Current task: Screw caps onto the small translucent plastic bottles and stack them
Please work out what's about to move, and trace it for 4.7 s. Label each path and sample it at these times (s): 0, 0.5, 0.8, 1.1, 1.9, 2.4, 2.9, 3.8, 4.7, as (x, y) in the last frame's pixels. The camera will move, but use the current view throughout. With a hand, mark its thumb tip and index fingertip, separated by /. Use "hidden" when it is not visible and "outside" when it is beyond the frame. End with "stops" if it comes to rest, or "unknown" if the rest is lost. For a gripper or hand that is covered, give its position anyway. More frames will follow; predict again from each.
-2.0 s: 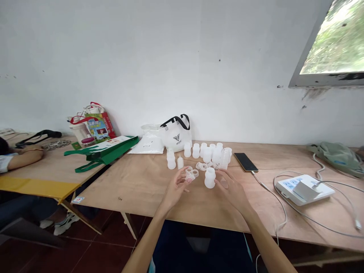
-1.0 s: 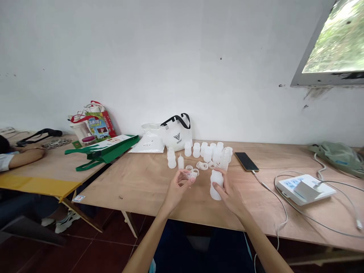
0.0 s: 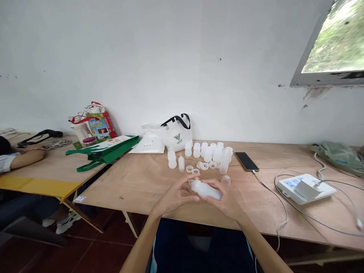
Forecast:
translucent plastic bottle: (209, 191) (209, 191) (209, 191) (207, 196) (209, 195) (200, 193) (198, 196) (200, 191) (209, 190)
clear dome cap: (226, 180) (226, 180) (226, 180) (226, 180) (226, 180) (226, 181) (205, 185) hidden (189, 180)
left hand: (200, 196)/(200, 176) (195, 187)/(194, 175) (197, 190)/(197, 181) (198, 187)/(196, 189) (200, 189)/(198, 180) (196, 185)/(188, 175) (202, 194)/(199, 180) (192, 190)/(199, 179) (195, 180)/(194, 180)
right hand: (203, 197)/(201, 184) (203, 196)/(201, 183) (203, 196)/(201, 184) (201, 201)/(197, 187) (206, 190)/(202, 179) (226, 176)/(223, 170) (209, 193)/(203, 178) (200, 195)/(201, 189) (206, 196)/(204, 185)

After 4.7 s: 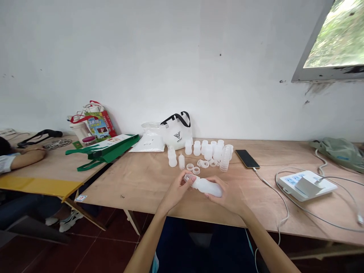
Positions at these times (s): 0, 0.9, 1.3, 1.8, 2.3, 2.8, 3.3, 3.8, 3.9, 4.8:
translucent plastic bottle: (210, 188) (214, 194) (189, 183) (175, 175) (171, 169) (170, 166) stops
screw collar with nipple: (196, 182) (199, 183) (179, 172) (173, 167) (170, 162) stops
clear dome cap: (189, 178) (192, 180) (174, 167) (173, 162) (170, 158) stops
left hand: (195, 178)/(194, 178) (204, 188)/(200, 175) (184, 173)/(176, 165) (179, 170)/(173, 160) (171, 171)/(165, 165) (178, 172)/(177, 176) (177, 174)/(176, 174) (195, 185)/(195, 183) (200, 189)/(202, 184) (202, 191)/(204, 184)
right hand: (206, 194)/(204, 183) (209, 193)/(209, 192) (205, 188)/(200, 181) (214, 179)/(209, 179) (218, 175)/(215, 177) (208, 185)/(206, 188) (206, 190)/(202, 188) (205, 190)/(201, 183) stops

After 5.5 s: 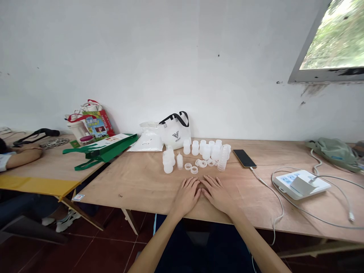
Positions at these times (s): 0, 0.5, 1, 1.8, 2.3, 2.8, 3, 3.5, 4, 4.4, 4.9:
clear silicone nipple: hidden hidden hidden hidden hidden hidden hidden (182, 162) (182, 180) stops
left hand: (199, 189)/(202, 183) (199, 189)/(201, 183) (199, 189)/(202, 183) (188, 168)/(185, 157) (181, 161)/(182, 155) (179, 164)/(183, 154) (179, 164)/(183, 154) (182, 165)/(186, 161) (183, 182)/(184, 180) (183, 183)/(186, 181) (183, 182)/(185, 178)

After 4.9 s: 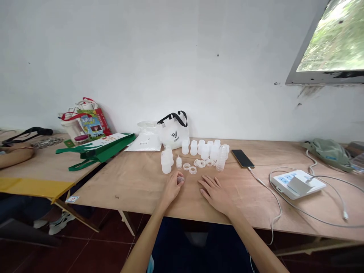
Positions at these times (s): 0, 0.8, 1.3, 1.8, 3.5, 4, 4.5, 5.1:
translucent plastic bottle: (185, 147) (185, 147) (183, 143) (194, 171) (207, 182) stops
translucent plastic bottle: (194, 148) (194, 148) (192, 141) (201, 162) (206, 171) stops
translucent screw ring: (193, 170) (193, 170) (193, 170) hidden (196, 186) stops
translucent screw ring: (187, 166) (187, 166) (187, 166) (187, 166) (195, 177) stops
clear silicone nipple: (180, 180) (181, 180) (181, 178) (183, 188) stops
clear dome cap: hidden hidden hidden hidden hidden (223, 150) (233, 149) (220, 175)
clear dome cap: hidden hidden hidden hidden hidden (225, 148) (236, 147) (224, 173)
left hand: (181, 182)/(183, 179) (182, 183)/(186, 179) (181, 180)/(181, 177) (184, 193)/(186, 185) (194, 188)/(199, 180) (185, 192)/(188, 171) (186, 192)/(185, 169) (187, 188)/(186, 171)
right hand: (201, 190)/(198, 182) (186, 152)/(187, 142) (186, 144)/(185, 143) (201, 171)/(202, 170) (209, 189)/(207, 177) (219, 154)/(225, 143) (228, 152)/(236, 142) (218, 176)/(221, 170)

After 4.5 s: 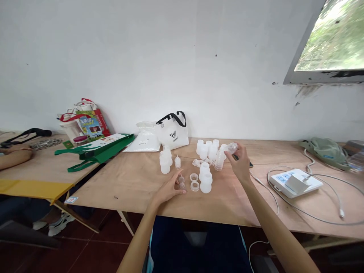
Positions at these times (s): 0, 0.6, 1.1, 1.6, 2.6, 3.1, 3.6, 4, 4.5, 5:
clear dome cap: (230, 149) (217, 175) (215, 185) stops
clear dome cap: (234, 147) (222, 173) (214, 176) (214, 176) (214, 176) (214, 176) (214, 176) (214, 176) hidden hidden
left hand: (185, 192)/(183, 169) (185, 188)/(184, 171) (179, 175)/(183, 173) (179, 178)/(182, 178) (179, 179)/(183, 179) (180, 179)/(183, 179) (178, 178)/(180, 178) (182, 191)/(183, 179) (188, 194)/(195, 182) (192, 188)/(196, 184)
right hand: (226, 152)/(233, 142) (216, 175)/(220, 169) (219, 182)/(220, 172) (221, 181)/(215, 175) (220, 182)/(214, 176) (221, 182)/(215, 175) (220, 182)/(214, 176) (226, 172)/(223, 163) (207, 185)/(204, 173) (207, 183)/(203, 170)

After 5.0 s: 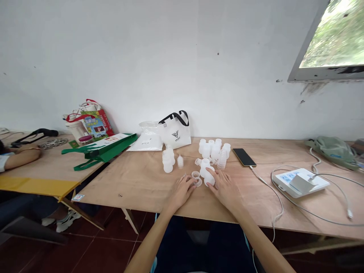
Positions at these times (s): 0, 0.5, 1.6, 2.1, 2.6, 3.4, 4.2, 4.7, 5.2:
clear silicone nipple: hidden hidden (187, 178) (192, 186) (190, 186) (192, 189) (192, 188) (195, 188) (196, 189)
left hand: (195, 187)/(199, 183) (191, 182)/(198, 181) (188, 177)/(190, 175) (194, 187)/(199, 188) (190, 184)/(191, 186) (196, 188)/(192, 189) (196, 187)/(190, 190) (195, 183)/(191, 190) (196, 183)/(191, 191)
right hand: (209, 182)/(206, 169) (217, 184)/(216, 170) (213, 182)/(211, 182) (201, 193)/(197, 185) (198, 193)/(193, 186) (200, 183)/(199, 188) (195, 188)/(190, 183) (195, 187)/(192, 187) (196, 187)/(195, 187)

